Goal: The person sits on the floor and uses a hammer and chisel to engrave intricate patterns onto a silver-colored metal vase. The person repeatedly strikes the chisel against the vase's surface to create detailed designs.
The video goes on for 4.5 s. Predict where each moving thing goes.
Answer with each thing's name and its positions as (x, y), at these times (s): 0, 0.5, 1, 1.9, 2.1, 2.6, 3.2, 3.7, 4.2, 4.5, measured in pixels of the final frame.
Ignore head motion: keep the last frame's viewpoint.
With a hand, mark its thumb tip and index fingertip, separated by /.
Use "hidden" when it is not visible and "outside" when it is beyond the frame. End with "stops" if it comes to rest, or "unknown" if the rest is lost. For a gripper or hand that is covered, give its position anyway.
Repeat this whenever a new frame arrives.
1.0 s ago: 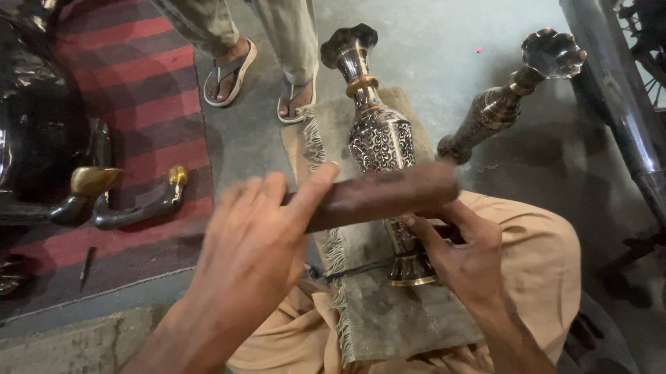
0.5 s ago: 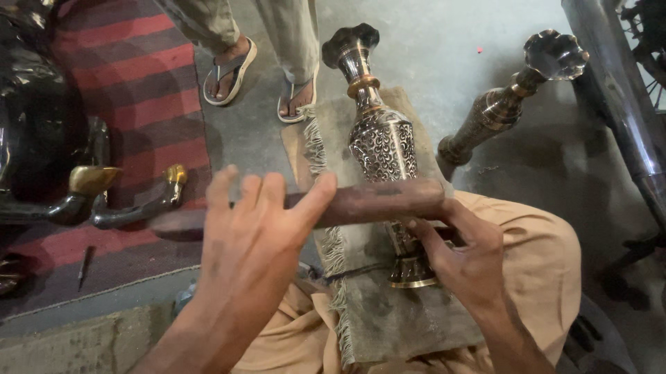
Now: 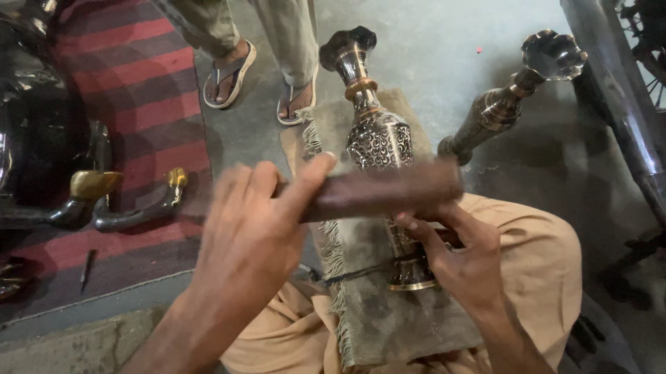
engraved metal vase: (385, 161) (385, 161) (385, 161) (385, 161) (381, 168) (439, 151) (288, 219) (365, 169) (406, 187) (398, 189)
dark wooden mallet stick: (328, 198) (317, 196) (318, 211) (306, 290) stops
small chisel with red tip: (445, 235) (448, 234) (459, 198) (462, 243) (456, 247) (473, 275) (473, 271) (467, 265) (456, 249) (444, 240)
black cord: (364, 271) (364, 271) (364, 271) (364, 271) (364, 271) (364, 271) hidden hidden hidden (368, 257)
left hand: (291, 216)/(326, 161) (297, 201)/(344, 153) (282, 248)/(304, 178) (317, 178)/(304, 149) (348, 97)/(339, 82) (466, 44)/outside (378, 253)/(425, 213) (389, 250)/(442, 265) (386, 262)/(413, 250) (402, 279)/(404, 257)
right hand: (409, 224)/(410, 207) (414, 221)/(415, 202) (460, 196)/(461, 188) (443, 240)/(436, 225) (435, 242)/(431, 238) (447, 268)/(454, 275) (447, 276)/(453, 271) (441, 269)/(450, 262) (429, 251)/(436, 247) (422, 241)/(427, 235)

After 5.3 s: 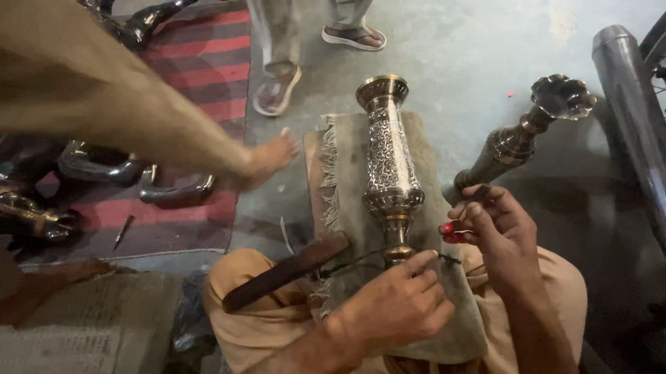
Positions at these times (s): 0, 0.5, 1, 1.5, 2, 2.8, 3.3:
dark wooden mallet stick: (286, 272) (286, 272) (285, 271) (293, 231) (286, 188) (277, 184) (298, 174)
small chisel with red tip: (465, 213) (460, 203) (401, 171) (396, 171) (413, 190) stops
black cord: (383, 252) (381, 242) (364, 241) stops
left hand: (434, 309)/(427, 306) (430, 289)/(430, 289) (300, 283)/(290, 248) (309, 268)/(289, 214) (279, 204)/(302, 152) (283, 194)/(304, 150) (278, 188)/(302, 147)
right hand: (473, 205)/(467, 194) (458, 200)/(462, 186) (395, 181)/(393, 164) (389, 177)/(392, 160) (391, 183)/(394, 170) (393, 184)/(392, 171) (387, 183)/(393, 172)

